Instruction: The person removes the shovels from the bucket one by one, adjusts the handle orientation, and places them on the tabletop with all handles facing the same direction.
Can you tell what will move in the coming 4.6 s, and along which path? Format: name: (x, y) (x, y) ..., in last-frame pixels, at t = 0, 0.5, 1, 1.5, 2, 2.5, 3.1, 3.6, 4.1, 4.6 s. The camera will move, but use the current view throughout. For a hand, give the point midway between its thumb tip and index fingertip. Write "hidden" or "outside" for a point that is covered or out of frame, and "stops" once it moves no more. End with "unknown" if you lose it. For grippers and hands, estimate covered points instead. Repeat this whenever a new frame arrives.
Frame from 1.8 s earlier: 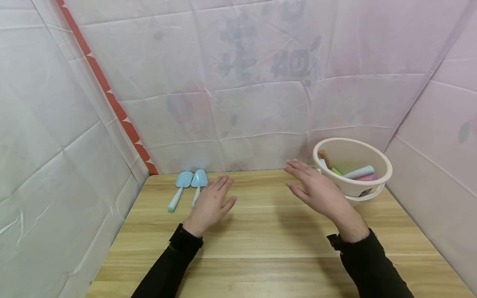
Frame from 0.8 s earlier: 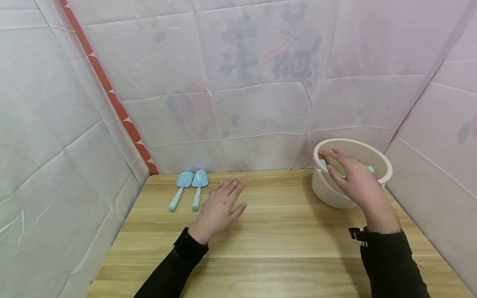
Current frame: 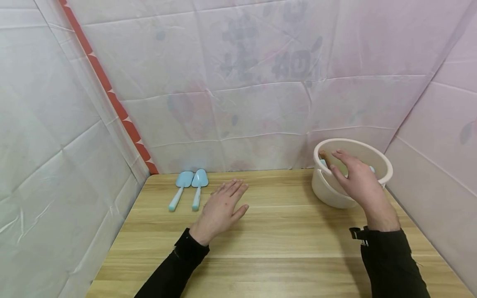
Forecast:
light blue pointed toy shovel: (323, 163) (323, 163) (323, 163) (323, 162) (325, 161) (326, 161) (329, 157) (333, 152) (334, 144) (327, 139)
left hand: (255, 197) (257, 199) (261, 203) stops

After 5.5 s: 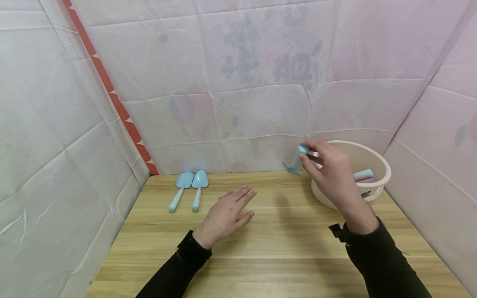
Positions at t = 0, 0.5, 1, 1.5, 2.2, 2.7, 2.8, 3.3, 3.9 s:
light blue pointed toy shovel: (296, 162) (284, 173) (276, 183) (267, 192) (255, 202) (252, 201) (251, 200) (241, 190) (228, 181)
left hand: (262, 205) (261, 203) (260, 199) (262, 198) (267, 204) (263, 205) (261, 203) (250, 194) (238, 183)
right hand: (311, 151) (299, 165) (290, 175) (281, 186) (267, 198) (266, 200) (266, 199) (269, 199) (271, 203)

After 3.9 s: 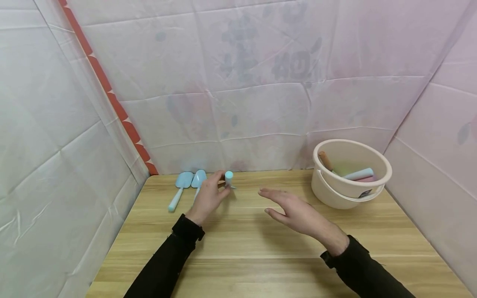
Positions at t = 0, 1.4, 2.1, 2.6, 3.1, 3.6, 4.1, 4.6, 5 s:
light blue pointed toy shovel: (227, 181) (219, 177) (218, 182) (217, 186) stops
left hand: (237, 183) (226, 179) (224, 190) (222, 199) (225, 203) (235, 195) (246, 193) (254, 195) (259, 199)
right hand: (271, 203) (273, 207) (273, 210) (273, 211) (274, 211) (278, 201) (290, 183) (306, 168) (321, 158)

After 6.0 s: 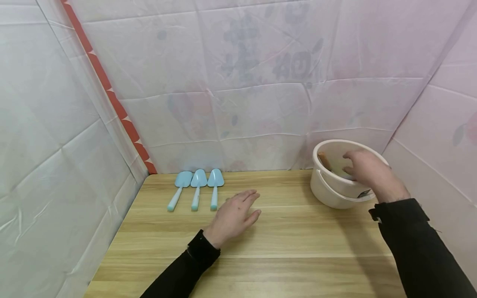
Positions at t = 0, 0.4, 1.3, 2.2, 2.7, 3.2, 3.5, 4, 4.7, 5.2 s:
light blue square toy shovel: hidden hidden (347, 175) (337, 166) (341, 164) (346, 159) (350, 153) (355, 143) (337, 138) (318, 144)
right hand: (356, 164) (360, 174) (358, 175) (352, 158) (358, 150) (367, 142) (373, 137) (380, 126) (365, 125) (345, 136)

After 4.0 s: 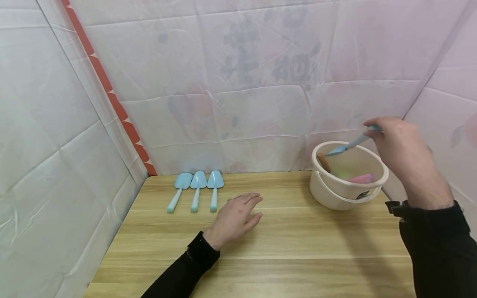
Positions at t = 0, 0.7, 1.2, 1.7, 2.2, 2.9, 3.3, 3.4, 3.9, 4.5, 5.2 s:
light blue square toy shovel: (353, 144) (335, 139) (316, 145) (304, 154) (291, 164) (277, 173) (271, 178) (272, 177) (269, 181) (263, 183) (246, 179)
right hand: (378, 127) (363, 126) (343, 137) (329, 149) (315, 162) (297, 174) (289, 179) (288, 180) (286, 185) (284, 189) (282, 197)

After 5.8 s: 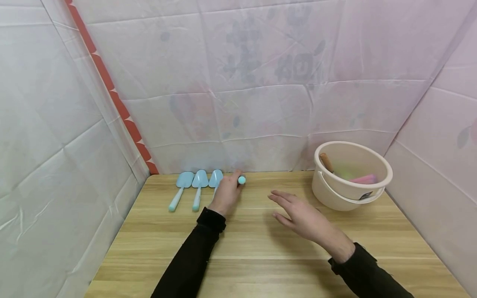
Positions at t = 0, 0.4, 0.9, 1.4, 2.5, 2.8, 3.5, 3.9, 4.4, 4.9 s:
left hand: (252, 183) (249, 184) (250, 192) (251, 204) (248, 206) (247, 204) (254, 195) (257, 196) (259, 198) (261, 199)
right hand: (280, 206) (279, 209) (279, 212) (279, 213) (280, 213) (285, 202) (309, 171) (319, 163) (327, 154) (333, 151)

